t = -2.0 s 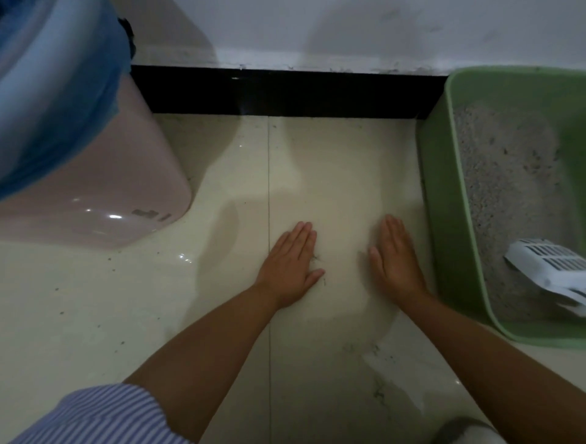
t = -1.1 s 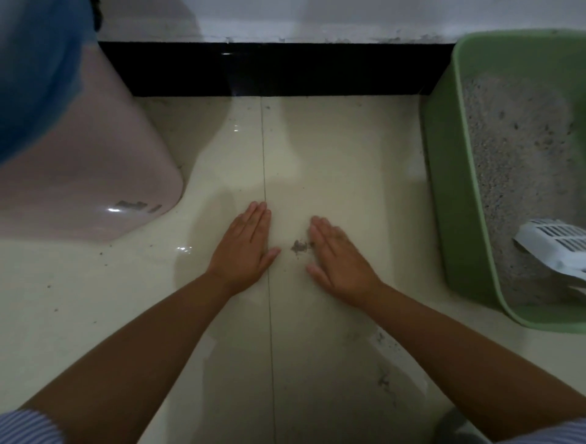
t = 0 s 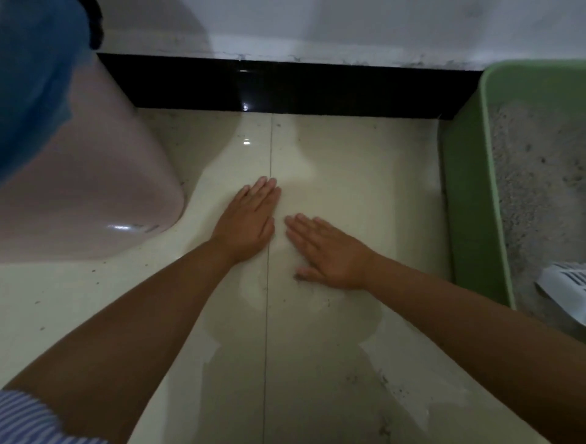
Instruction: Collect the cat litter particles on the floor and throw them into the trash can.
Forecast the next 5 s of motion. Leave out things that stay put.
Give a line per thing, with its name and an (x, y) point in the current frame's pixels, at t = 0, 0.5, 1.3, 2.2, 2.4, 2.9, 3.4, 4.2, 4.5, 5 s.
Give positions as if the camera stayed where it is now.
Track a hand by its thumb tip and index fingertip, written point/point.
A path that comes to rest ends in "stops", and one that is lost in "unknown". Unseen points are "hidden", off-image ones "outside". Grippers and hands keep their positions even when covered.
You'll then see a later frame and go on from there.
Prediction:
handful of gray cat litter granules: hidden hidden hidden hidden hidden (297, 283) (242, 308) (239, 303) (260, 306) (244, 327)
left hand: (274, 216)/(275, 185) (305, 302)/(304, 279) (303, 272)/(300, 264) (264, 327)/(282, 310) (265, 320)/(283, 307) (297, 275)/(304, 283) (248, 290)/(254, 301) (222, 276)/(252, 290) (248, 278)/(273, 297) (245, 296)/(263, 317)
right hand: (292, 265)/(285, 223) (359, 281)/(365, 241) (346, 294)/(360, 249) (349, 306)/(357, 247) (347, 301)/(358, 246) (341, 283)/(351, 243) (314, 297)/(314, 293) (337, 260)/(331, 273) (315, 273)/(306, 271) (319, 276)/(314, 278)

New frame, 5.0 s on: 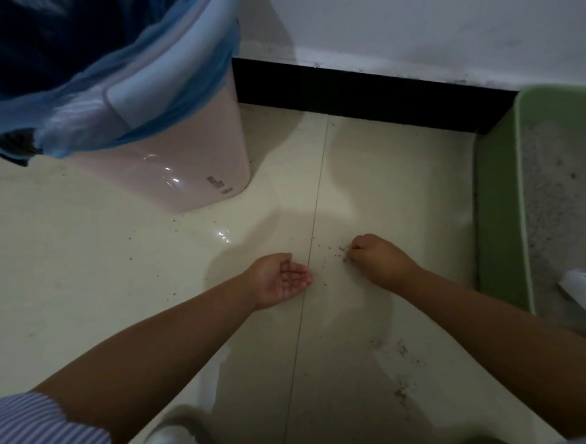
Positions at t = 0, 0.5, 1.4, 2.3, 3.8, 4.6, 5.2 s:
handful of gray cat litter granules: (289, 280) (290, 279) (290, 274) (288, 262) (243, 268) (295, 269) (294, 267)
left hand: (291, 258)/(307, 273) (283, 252)/(307, 270) (290, 251)/(305, 265) (281, 238)/(304, 253) (243, 248)/(256, 256) (294, 249)/(308, 260) (295, 248)/(311, 258)
right hand: (355, 251)/(349, 254) (354, 245)/(358, 257) (350, 264)/(359, 276) (367, 241)/(364, 253) (282, 273)/(304, 250) (362, 288)/(355, 257) (356, 268)/(362, 273)

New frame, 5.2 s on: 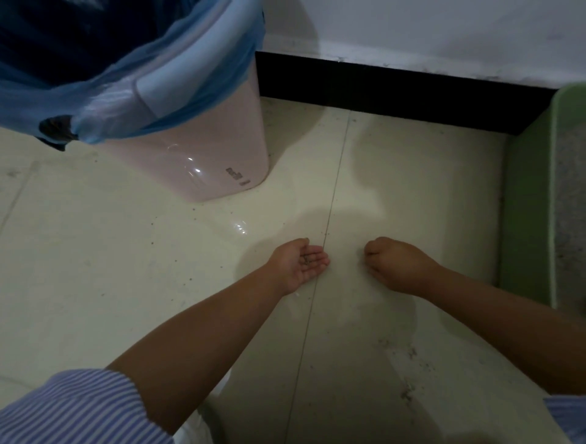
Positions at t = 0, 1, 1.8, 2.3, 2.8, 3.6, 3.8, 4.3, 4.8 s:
handful of gray cat litter granules: (306, 262) (306, 262) (313, 260) (318, 263) (317, 262) (316, 260) (315, 259) (314, 263) (314, 265)
right hand: (369, 267)/(375, 272) (365, 255)/(376, 265) (353, 267)/(362, 275) (383, 282)/(386, 277) (376, 266)/(389, 277) (379, 262)/(379, 260) (390, 279)/(388, 277) (383, 259)/(375, 255) (395, 244)/(387, 244)

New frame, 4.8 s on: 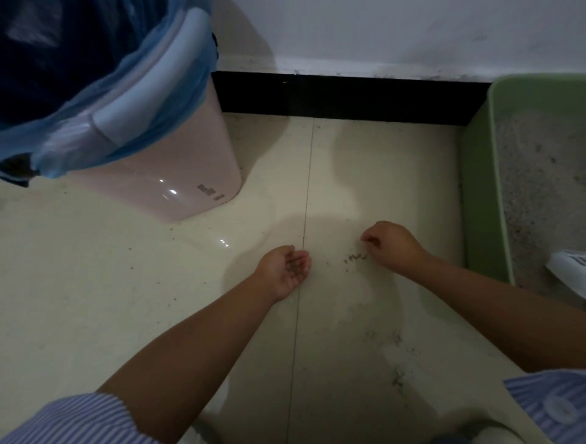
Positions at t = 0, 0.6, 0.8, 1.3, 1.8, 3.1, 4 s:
left hand: (293, 249)/(308, 257) (291, 251)/(303, 258) (297, 251)/(309, 258) (300, 255)/(312, 263) (302, 256)/(315, 263) stops
right hand: (369, 239)/(362, 240) (358, 268)/(354, 265) (365, 255)/(362, 246) (371, 254)/(367, 252) (377, 260)/(376, 274) (363, 269)/(367, 273) (361, 287)/(365, 288)

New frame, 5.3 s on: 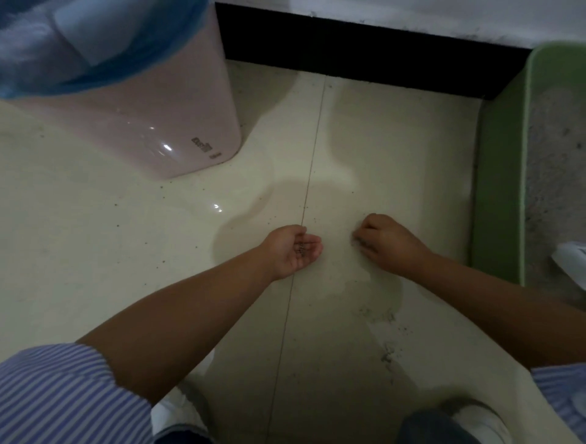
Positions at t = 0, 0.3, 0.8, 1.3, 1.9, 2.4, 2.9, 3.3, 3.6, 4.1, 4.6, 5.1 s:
handful of gray cat litter granules: (303, 249) (306, 248) (306, 250) (306, 246) (266, 243) (203, 234) (256, 228) (282, 228) (288, 236) (306, 233) stops
left hand: (306, 231)/(320, 242) (309, 230)/(323, 241) (307, 232)/(323, 242) (307, 235)/(323, 240) (269, 231)/(282, 235) (204, 223)/(207, 222) (255, 215)/(262, 216) (281, 214)/(292, 216) (288, 222)/(300, 226) (306, 220)/(319, 226) stops
right hand: (367, 255)/(365, 251) (372, 255)/(370, 257) (356, 224)/(359, 233) (369, 218)/(365, 216) (316, 257)/(320, 227) (256, 275)/(265, 255) (316, 250)/(334, 203) (334, 217)/(343, 184) (330, 231)/(336, 215) (370, 236)/(373, 235) (364, 249)/(367, 250) (367, 240)/(358, 233)

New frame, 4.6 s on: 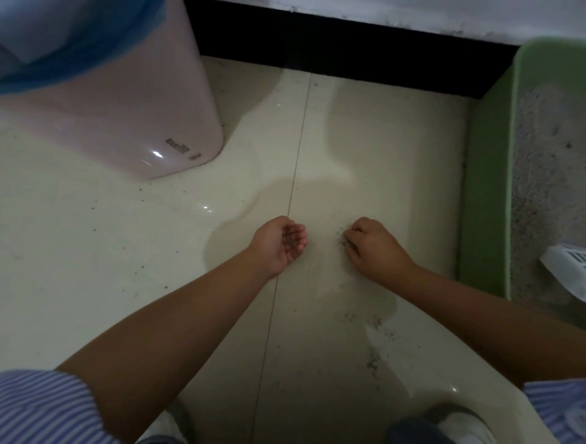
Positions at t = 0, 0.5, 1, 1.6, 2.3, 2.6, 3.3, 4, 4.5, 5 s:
handful of gray cat litter granules: (291, 241) (292, 239) (293, 242) (291, 244) (291, 247) (290, 246) (297, 252) (296, 255) (293, 254) (301, 254)
left hand: (293, 225)/(304, 232) (293, 222)/(305, 230) (289, 217)/(306, 231) (286, 219)/(303, 235) (289, 221)/(304, 237) (289, 221)/(304, 237) (295, 229)/(313, 241) (297, 235)/(314, 246) (293, 234)/(309, 245) (301, 236)/(318, 246)
right hand: (350, 253)/(354, 253) (353, 244)/(344, 235) (339, 240)/(338, 244) (358, 269)/(362, 255) (352, 243)/(352, 253) (374, 282)/(364, 264) (364, 219)/(359, 219) (366, 265)/(364, 264) (348, 234)/(352, 237) (365, 232)/(361, 227)

